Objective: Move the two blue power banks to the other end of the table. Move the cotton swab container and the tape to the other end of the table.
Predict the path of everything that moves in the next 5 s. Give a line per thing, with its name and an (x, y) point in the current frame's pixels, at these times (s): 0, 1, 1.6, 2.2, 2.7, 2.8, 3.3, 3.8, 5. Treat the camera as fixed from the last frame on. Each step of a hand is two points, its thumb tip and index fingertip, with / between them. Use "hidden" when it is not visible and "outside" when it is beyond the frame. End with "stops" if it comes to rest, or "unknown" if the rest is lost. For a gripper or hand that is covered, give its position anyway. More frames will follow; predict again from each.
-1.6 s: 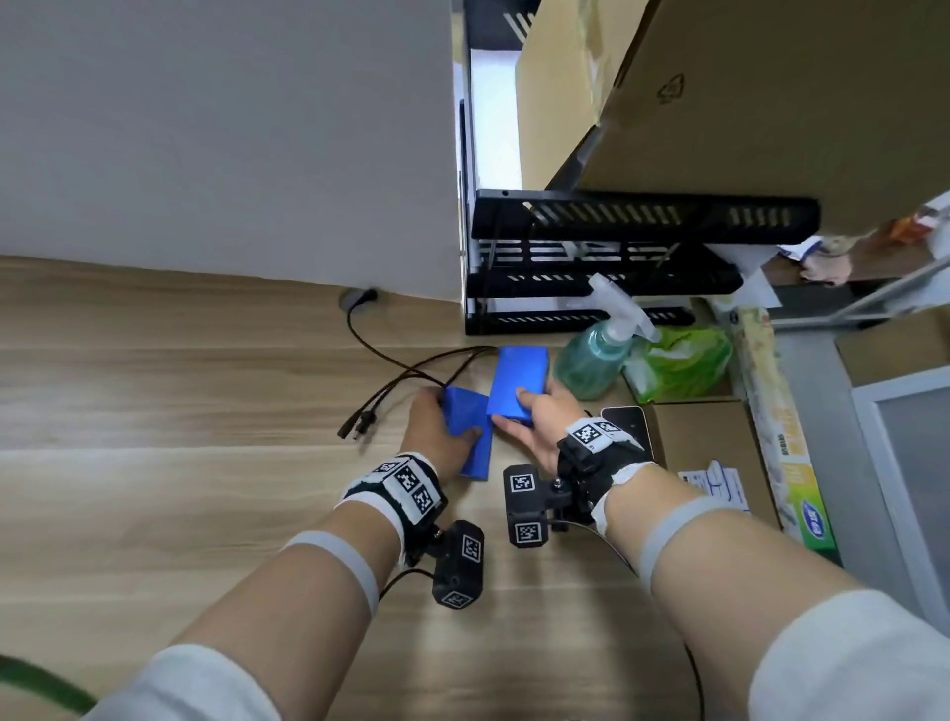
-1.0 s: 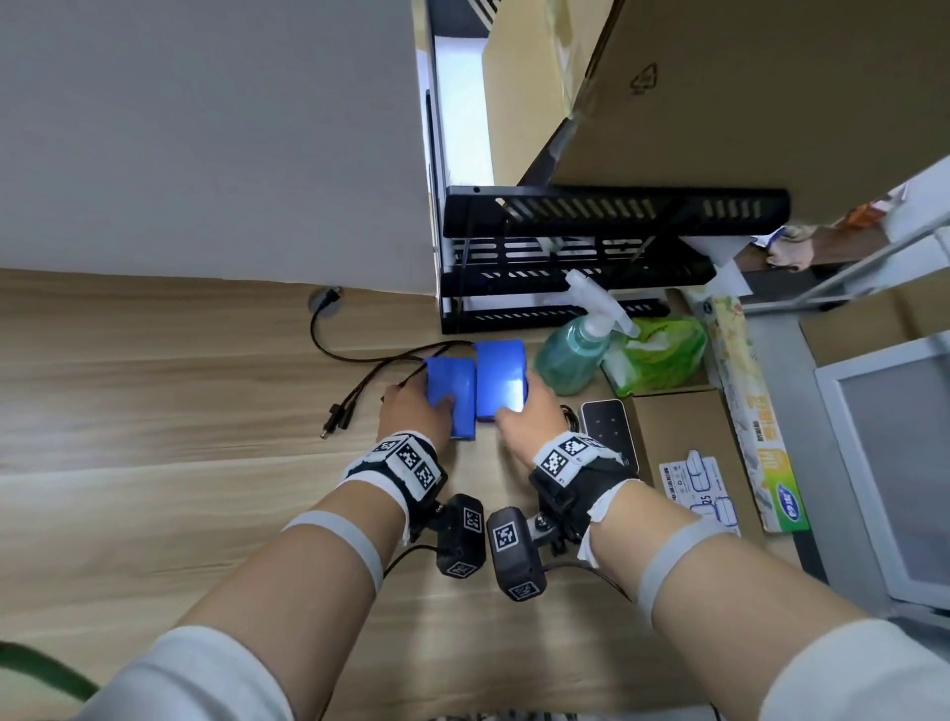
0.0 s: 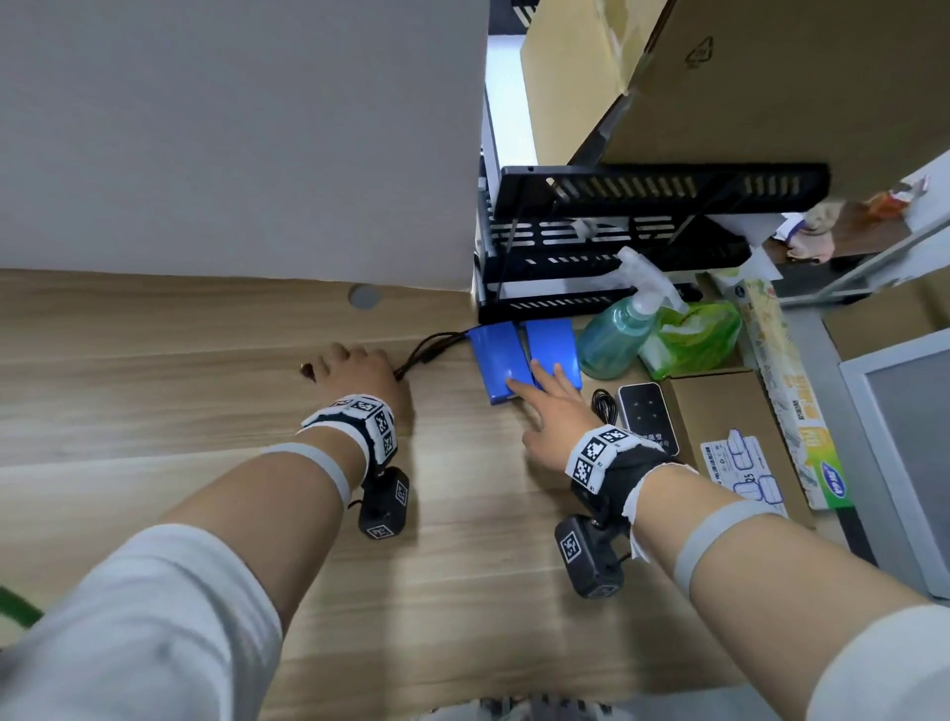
bunch of black cables: (416, 357) (424, 370) (431, 382) (420, 373) stops
left hand: (402, 381)/(377, 372) (426, 398)/(431, 396) (451, 409)/(418, 395) (269, 513)/(270, 508) outside outside unknown
right hand: (535, 434)/(510, 379) (451, 448)/(453, 475) (511, 426)/(545, 410) (349, 461)/(346, 469) outside outside outside outside outside

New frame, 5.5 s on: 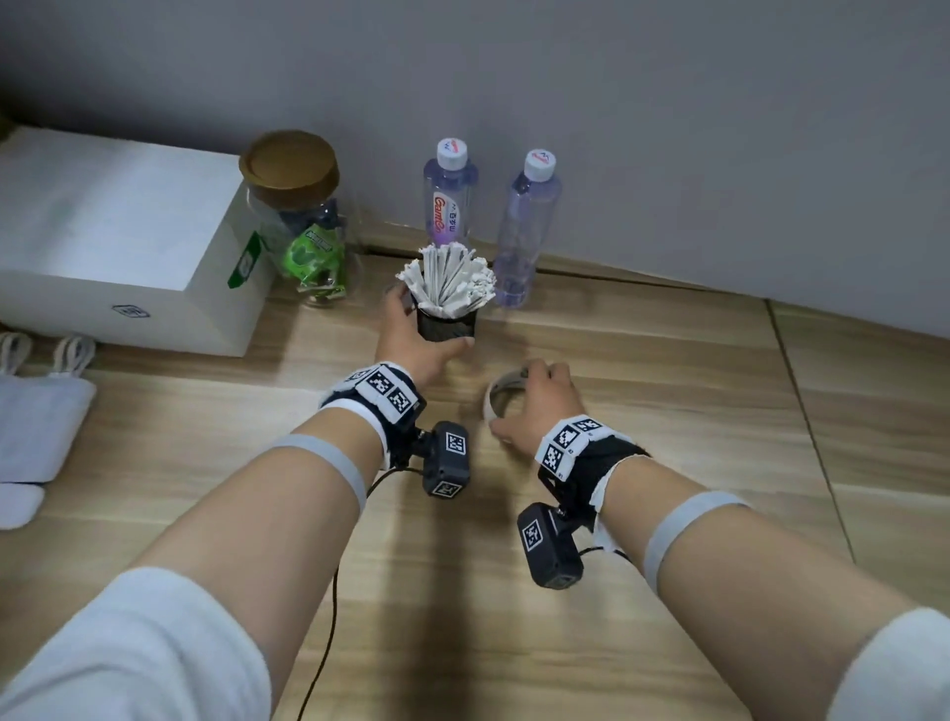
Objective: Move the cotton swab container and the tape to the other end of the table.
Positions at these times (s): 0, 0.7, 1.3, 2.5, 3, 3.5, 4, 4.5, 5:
black cotton swab container: (447, 297) (447, 313) (680, 360) outside outside outside outside outside outside
roll of clear tape: (512, 401) (512, 391) (815, 475) outside outside outside outside outside outside
left hand: (470, 342)/(413, 291) (479, 340)/(427, 297) (735, 409)/(664, 319) outside outside outside outside outside outside
right hand: (489, 425)/(528, 374) (491, 410)/(531, 357) (774, 491)/(824, 428) outside outside outside outside outside outside

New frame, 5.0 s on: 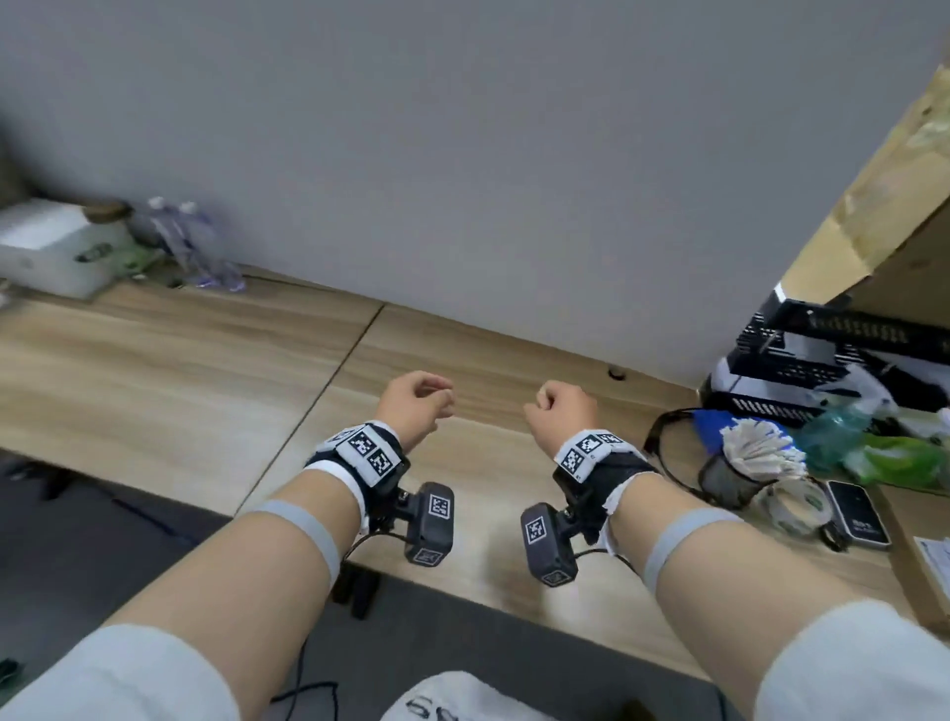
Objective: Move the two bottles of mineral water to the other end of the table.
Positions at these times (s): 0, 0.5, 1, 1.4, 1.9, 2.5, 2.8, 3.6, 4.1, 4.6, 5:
water bottle with red label: (178, 242) (178, 242) (178, 242) (178, 242) (178, 242) (182, 249) (207, 270) (561, 395) (871, 512) (858, 520) (892, 442)
clear water bottle: (212, 248) (212, 248) (212, 248) (212, 248) (212, 248) (226, 257) (248, 268) (641, 525) outside outside outside
left hand: (446, 394)/(451, 389) (130, 353)/(142, 349) (3, 284)/(21, 286) (77, 215)/(84, 218) (167, 215)/(151, 200) (183, 246)/(182, 235) (208, 258)/(209, 254) (577, 391)/(586, 365) (920, 525)/(902, 492) (914, 541)/(886, 508) (934, 430)/(918, 412)
right hand: (539, 413)/(550, 414) (224, 340)/(241, 332) (113, 298)/(132, 296) (164, 260)/(166, 255) (185, 235)/(225, 226) (208, 257)/(230, 252) (223, 260)/(256, 274) (609, 501)/(683, 511) outside outside outside

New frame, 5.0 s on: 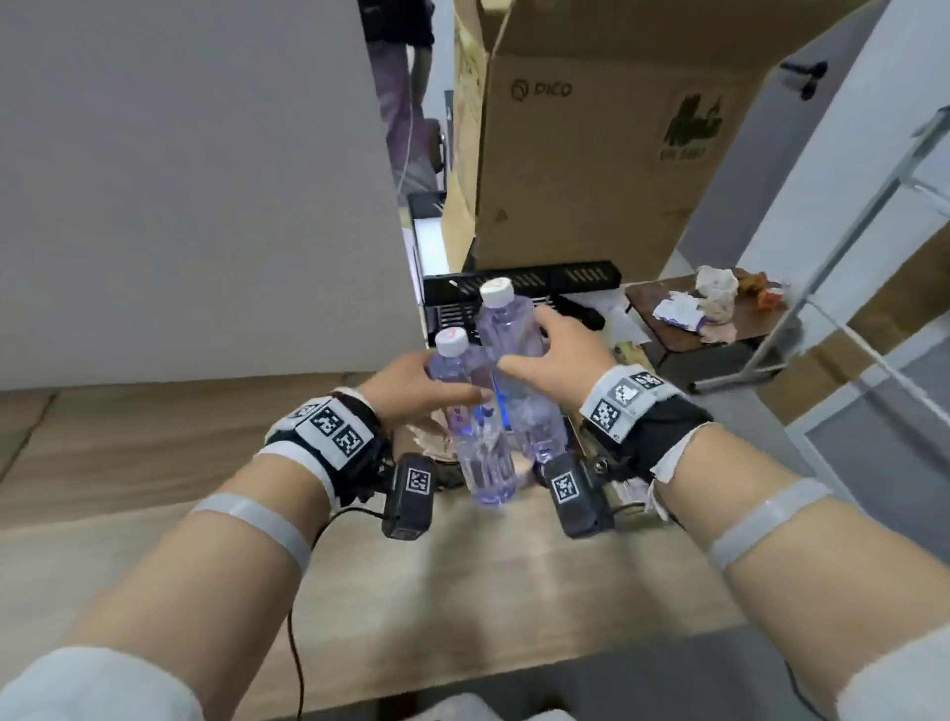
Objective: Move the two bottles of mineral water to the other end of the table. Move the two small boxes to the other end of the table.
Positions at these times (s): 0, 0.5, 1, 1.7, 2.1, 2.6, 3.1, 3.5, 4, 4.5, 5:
water bottle with red label: (472, 416) (300, 341) (337, 357) (349, 355) stops
clear water bottle: (521, 372) (373, 325) (393, 347) stops
left hand: (488, 398)/(484, 380) (315, 337)/(293, 313) (347, 350)/(329, 335) (304, 364)/(303, 360) (12, 459)/(18, 463) outside outside outside outside outside outside
right hand: (494, 358)/(515, 335) (361, 336)/(376, 309) (377, 350)/(402, 334) (331, 390)/(333, 390) (169, 411)/(172, 414) outside outside outside outside outside outside

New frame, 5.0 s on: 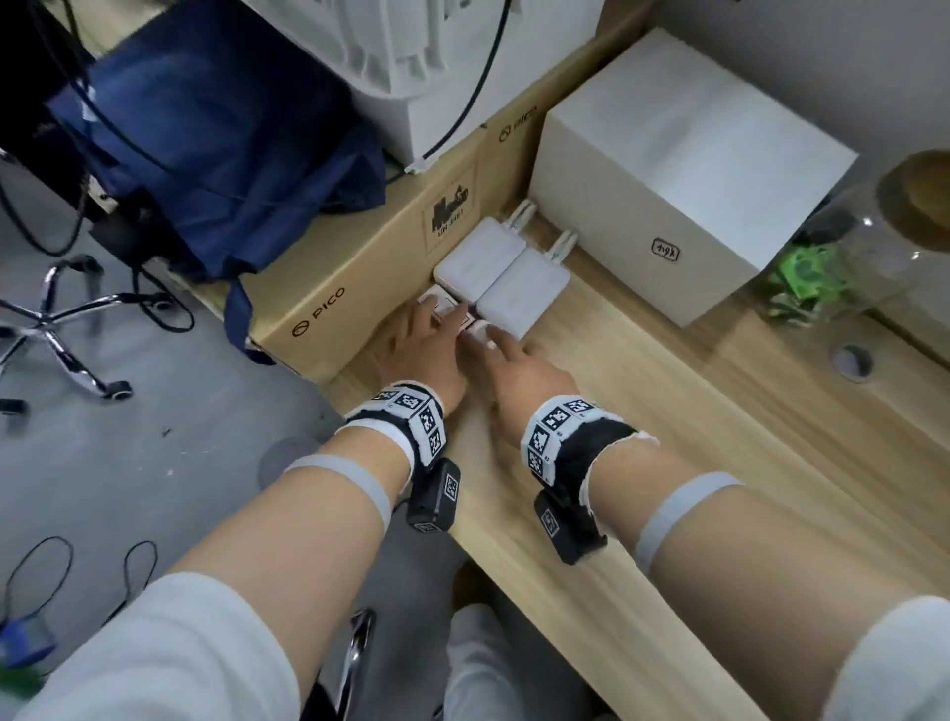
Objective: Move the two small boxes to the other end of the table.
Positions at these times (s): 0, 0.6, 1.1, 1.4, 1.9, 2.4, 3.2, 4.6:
small red and white box: (445, 306) (461, 375) (740, 513) outside hidden hidden hidden outside
small white rounded case: (481, 333) (618, 426) (780, 536) outside hidden hidden outside outside
left hand: (449, 362)/(463, 304) (473, 387)/(447, 358) (742, 501)/(755, 472) outside unknown
right hand: (503, 403)/(468, 337) (519, 441)/(523, 403) (798, 538)/(786, 532) outside unknown

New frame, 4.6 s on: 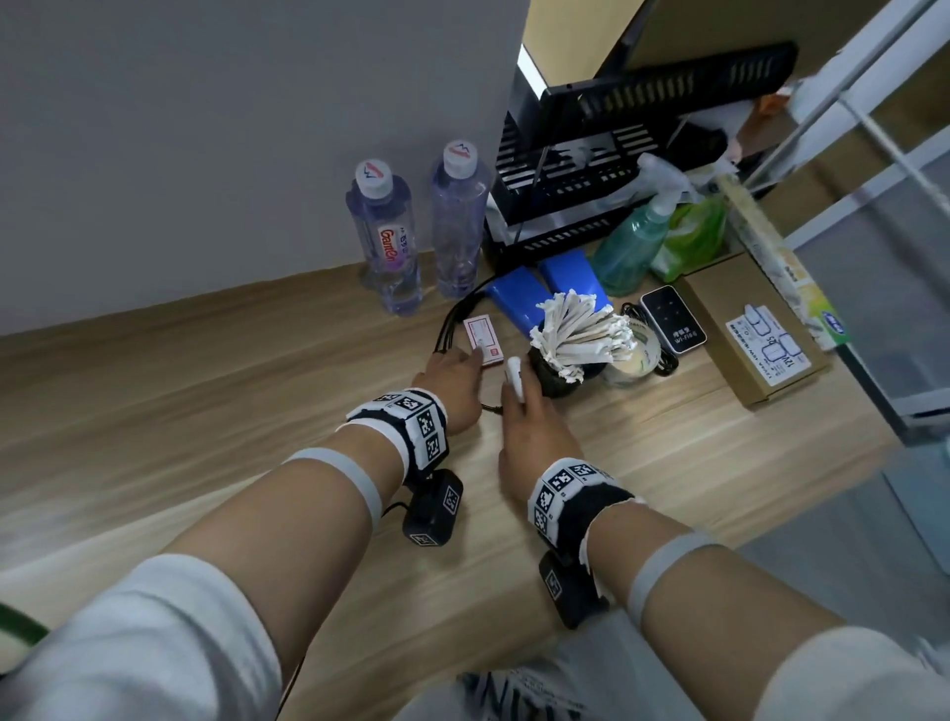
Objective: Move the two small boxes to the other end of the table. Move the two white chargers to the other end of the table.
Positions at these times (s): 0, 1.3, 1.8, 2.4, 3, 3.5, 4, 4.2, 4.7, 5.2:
small red and white box: (482, 340) (367, 560) hidden hidden hidden hidden hidden hidden hidden hidden
left hand: (469, 393)/(478, 347) outside unknown
right hand: (516, 453)/(512, 388) outside unknown

